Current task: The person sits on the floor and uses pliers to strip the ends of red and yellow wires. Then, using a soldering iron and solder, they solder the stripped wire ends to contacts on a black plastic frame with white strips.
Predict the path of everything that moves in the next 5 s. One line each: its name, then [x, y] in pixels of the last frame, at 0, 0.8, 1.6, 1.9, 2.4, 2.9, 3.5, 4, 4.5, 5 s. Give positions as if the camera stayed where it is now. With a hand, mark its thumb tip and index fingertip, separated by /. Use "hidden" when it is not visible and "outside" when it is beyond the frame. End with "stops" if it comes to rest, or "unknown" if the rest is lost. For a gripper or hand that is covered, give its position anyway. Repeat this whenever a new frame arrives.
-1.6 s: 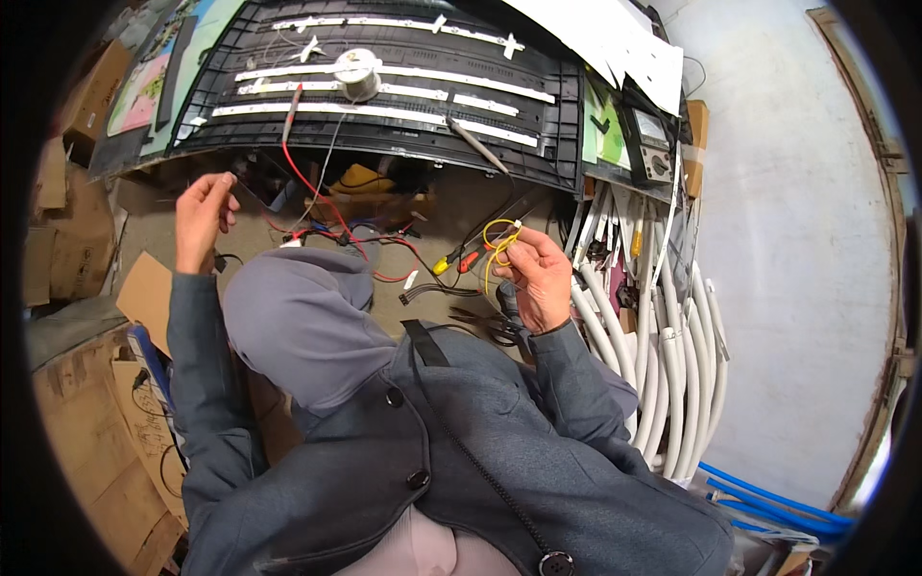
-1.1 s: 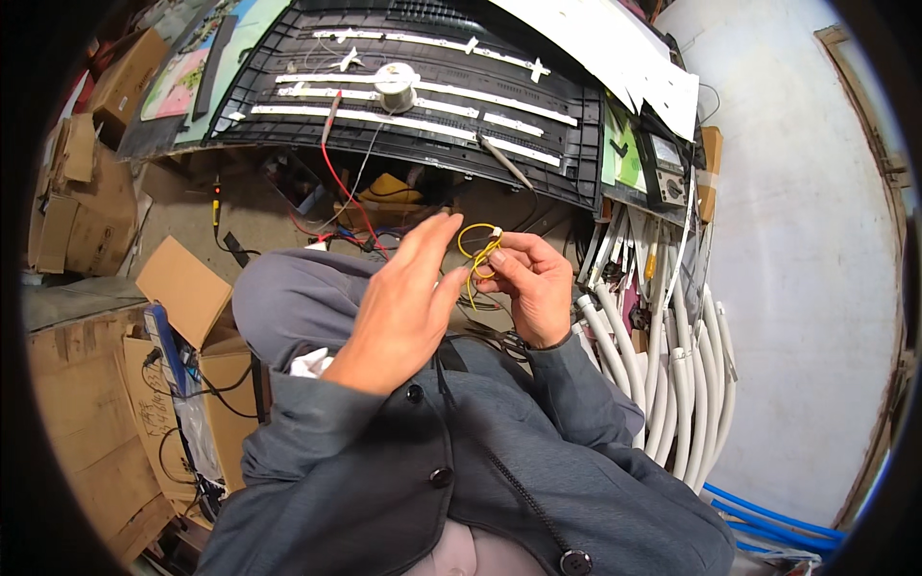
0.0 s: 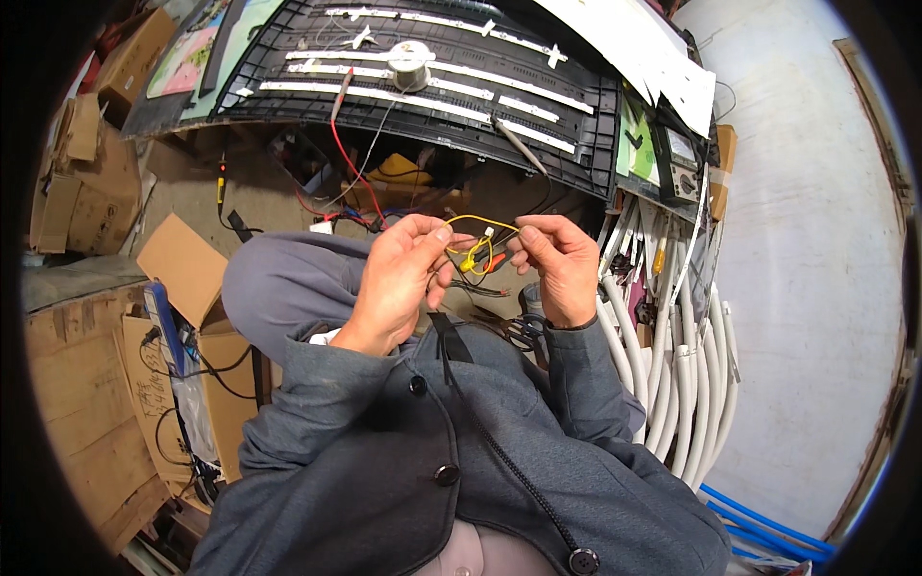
yellow wire with white connector: [477, 242] [397, 242] [449, 282] [467, 303] [430, 277] [373, 237] [384, 208] [392, 204] [419, 226] [429, 246]
thin black wire: [516, 239] [521, 228] [459, 247] [422, 233] [410, 205] [387, 194] [362, 159] [375, 169] [355, 180] [428, 214]
large dark-handled scissors: [516, 330] [516, 330] [516, 330] [516, 330] [498, 320] [502, 323] [527, 298] [444, 266] [459, 259] [453, 270]
left hand: [445, 224]/[453, 229] [363, 205]/[381, 204] [429, 213]/[439, 213] [381, 192]/[391, 190] [383, 187]/[393, 186] [353, 159]/[361, 158] [344, 134]/[349, 137] [348, 148]/[355, 140] [333, 195]/[337, 155] [420, 212]/[443, 186]
right hand: [524, 231]/[519, 220] [515, 244]/[493, 248] [475, 266]/[464, 263] [486, 265]/[475, 262] [517, 332]/[521, 332] [518, 326]/[524, 322] [516, 329]/[525, 322] [449, 274]/[442, 310] [447, 273]/[453, 296] [432, 292]/[423, 293]

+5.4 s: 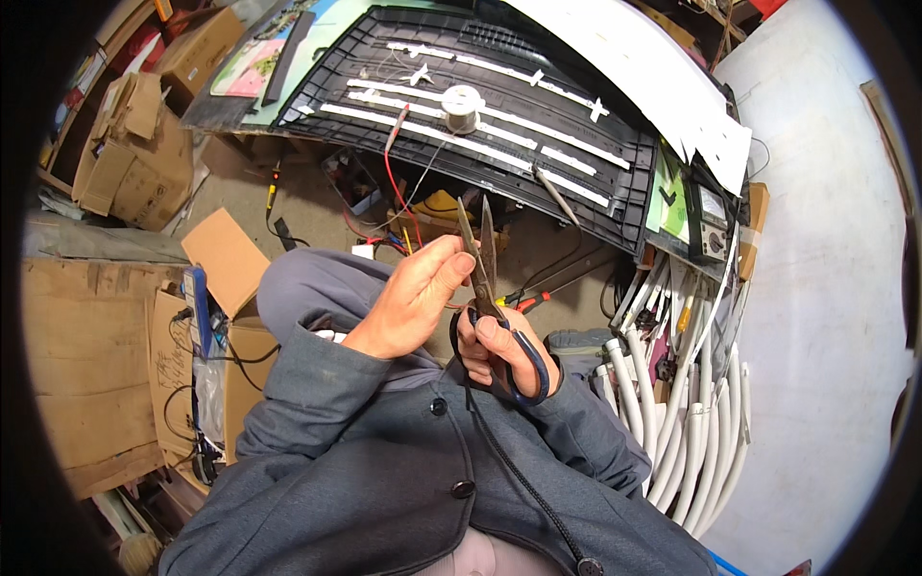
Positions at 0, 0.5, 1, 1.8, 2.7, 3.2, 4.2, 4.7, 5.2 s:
yellow wire with white connector: [413, 242] [434, 226] [424, 231] [450, 256] [463, 273] stops
thin black wire: [444, 237] [420, 220] [395, 202] [440, 207] [444, 208] [456, 238] [441, 254] [432, 268] [429, 297]
large dark-handled scissors: [487, 302] [508, 306] [488, 324] [496, 305] [537, 299] [504, 290] [458, 280] [451, 294] [455, 309]
left hand: [466, 259]/[482, 255] [447, 249]/[457, 250] [385, 179]/[404, 178] [425, 201]/[443, 201] [444, 216]/[458, 217] [452, 242]/[461, 246] [433, 252]/[442, 252] [439, 269]/[444, 272] [457, 293]/[446, 307]
right hand: [482, 319]/[473, 344] [481, 338]/[494, 352] [477, 345]/[476, 370] [480, 314]/[488, 346] [499, 314]/[512, 328] [481, 316]/[514, 314] [480, 304]/[513, 305] [465, 330]/[497, 318] [463, 341]/[491, 332]

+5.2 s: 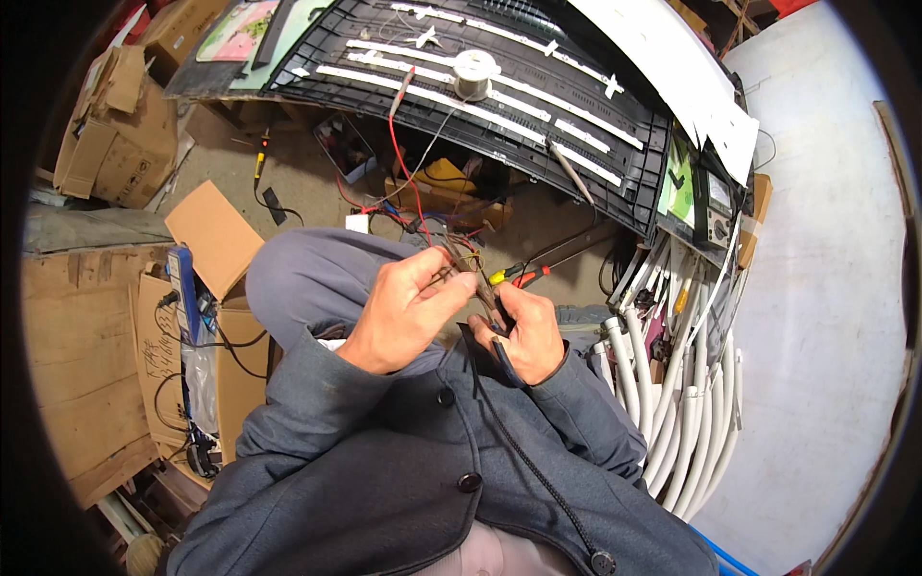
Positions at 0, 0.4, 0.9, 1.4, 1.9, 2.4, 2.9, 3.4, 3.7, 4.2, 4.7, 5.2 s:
thin black wire: [441, 278] [450, 282] [448, 288] [443, 292] [446, 250] [439, 255] [450, 260] [456, 287] [444, 282] [440, 283] [440, 294] [441, 300]
large dark-handled scissors: [486, 300] [482, 310] [479, 312] [481, 308] [487, 293] [484, 293] [486, 293] [484, 311] [478, 308] [504, 275] [523, 268] [509, 273]
left hand: [472, 274]/[459, 288] [477, 282]/[444, 303] [481, 284]/[438, 304] [476, 276]/[431, 299] [443, 259]/[446, 270] [452, 266]/[460, 270] [457, 272]/[462, 265] [481, 286]/[446, 303] [474, 279]/[436, 301] [432, 242]/[432, 256] [421, 243]/[421, 250] [424, 238]/[429, 251]
right hand: [473, 323]/[502, 313] [462, 331]/[488, 322] [461, 334]/[490, 329] [460, 330]/[492, 328] [475, 317]/[503, 299] [478, 309]/[507, 303] [479, 310]/[506, 308] [469, 328]/[498, 322] [465, 331]/[494, 324] [462, 308]/[482, 311] [461, 304]/[493, 291] [457, 318]/[489, 298]

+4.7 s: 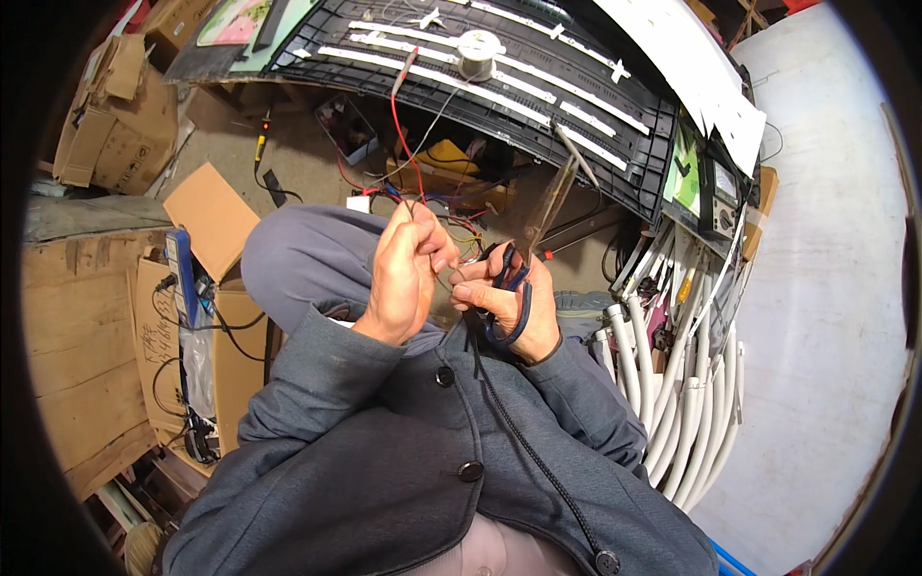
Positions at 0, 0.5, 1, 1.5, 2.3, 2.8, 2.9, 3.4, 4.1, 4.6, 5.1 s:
thin black wire: [441, 274] [442, 280] [456, 291] [481, 268] [446, 225] [465, 239] [468, 240] [470, 243] [482, 262] stops
large dark-handled scissors: [526, 249] [511, 253] [517, 253] [541, 236] [501, 275] [486, 280] [487, 278] [487, 280] [503, 301] stops
left hand: [421, 221]/[422, 228] [425, 217]/[429, 230] [451, 241]/[454, 203] [482, 271]/[481, 268] [449, 227]/[452, 229] [462, 242]/[462, 242] [463, 244]/[462, 243] [468, 248]/[464, 248] [476, 258]/[473, 261] [475, 261]/[475, 262] [476, 264]/[477, 268]
right hand: [461, 285]/[495, 272] [458, 299]/[491, 279] [467, 301]/[501, 284] [488, 283]/[520, 268] [471, 299]/[492, 302] [463, 305]/[480, 314] [464, 302]/[479, 315] [465, 303]/[484, 313] [487, 325]/[507, 328] [490, 315]/[518, 314] [491, 316]/[518, 314]

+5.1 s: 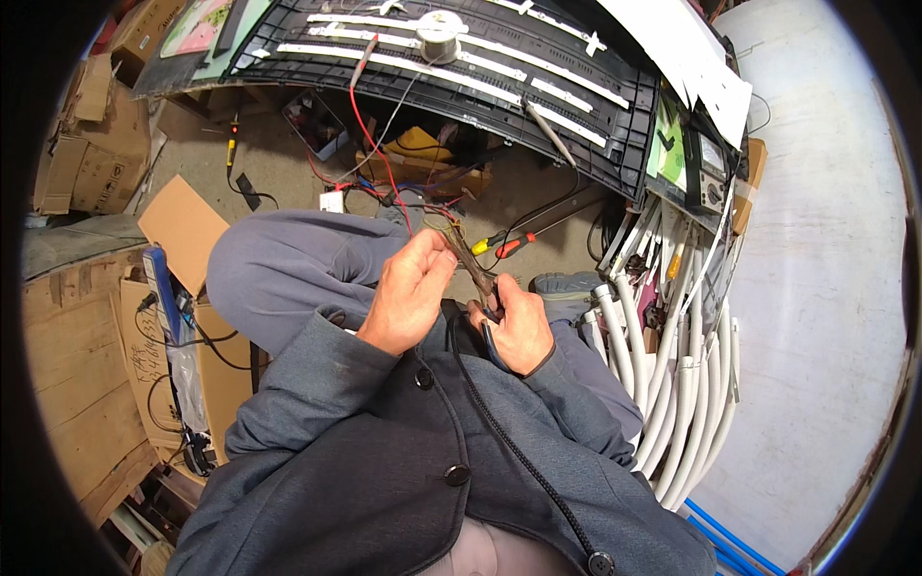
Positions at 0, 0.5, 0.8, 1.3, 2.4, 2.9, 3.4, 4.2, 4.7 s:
thin black wire: [454, 255] [457, 270] [457, 271] [456, 275] [441, 244] [440, 248] [443, 250] [449, 268] [442, 262]
large dark-handled scissors: [484, 287] [478, 305] [478, 308] [476, 308] [488, 292] [481, 289] [481, 292] [474, 308] [485, 293]
left hand: [449, 257]/[451, 260] [471, 283]/[436, 292] [470, 283]/[433, 297] [470, 282]/[428, 300] [418, 245]/[435, 241] [434, 246]/[442, 246] [440, 253]/[446, 252] [472, 277]/[434, 291] [468, 270]/[429, 289]
right hand: [470, 308]/[498, 305] [462, 319]/[487, 314] [460, 322]/[481, 312] [458, 320]/[483, 314] [474, 315]/[496, 314] [470, 311]/[498, 305] [473, 310]/[499, 306] [463, 316]/[488, 312] [470, 309]/[495, 308]

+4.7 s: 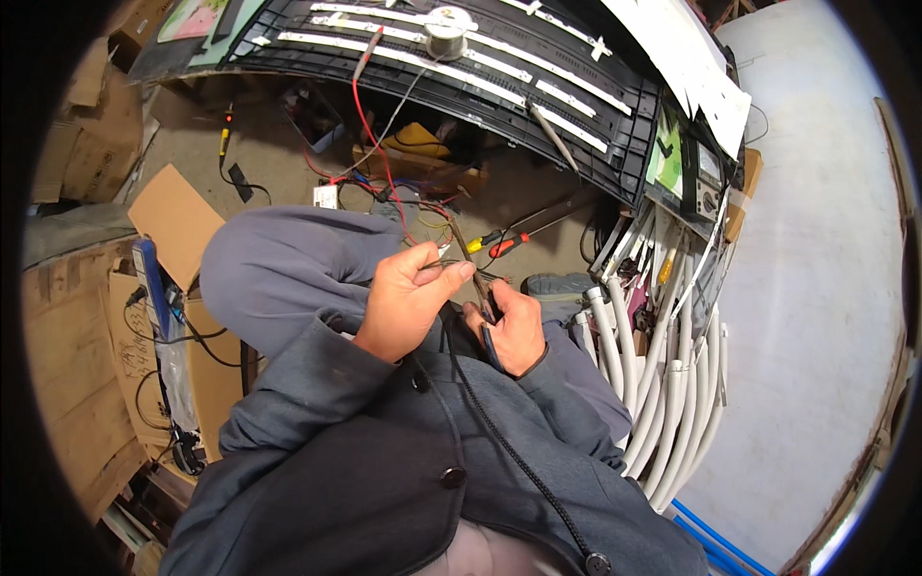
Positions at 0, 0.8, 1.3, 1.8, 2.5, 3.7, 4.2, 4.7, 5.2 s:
thin black wire: [442, 264] [359, 208] [159, 173] hidden hidden hidden hidden hidden hidden
large dark-handled scissors: [481, 294] [521, 292] [521, 296] [510, 289] hidden hidden hidden hidden hidden
yellow and black soldering iron: [226, 132] [226, 132] [226, 132] [226, 132] [226, 132] [237, 163] [196, 64] [470, 132] [524, 197]
left hand: [468, 272]/[429, 290] [341, 219]/[369, 234] [162, 182]/[179, 167] [272, 148]/[276, 152] [246, 143]/[244, 147] [259, 168]/[258, 177] [223, 122]/[216, 96] [405, 192]/[383, 164] [287, 172]/[294, 146]
right hand: [466, 310]/[491, 310] [533, 314]/[552, 297] [530, 313]/[542, 307] [505, 292]/[514, 285] [484, 296]/[491, 285] [466, 277]/[471, 267] [340, 187]/[296, 149] [409, 208]/[400, 121] [464, 221]/[497, 193]

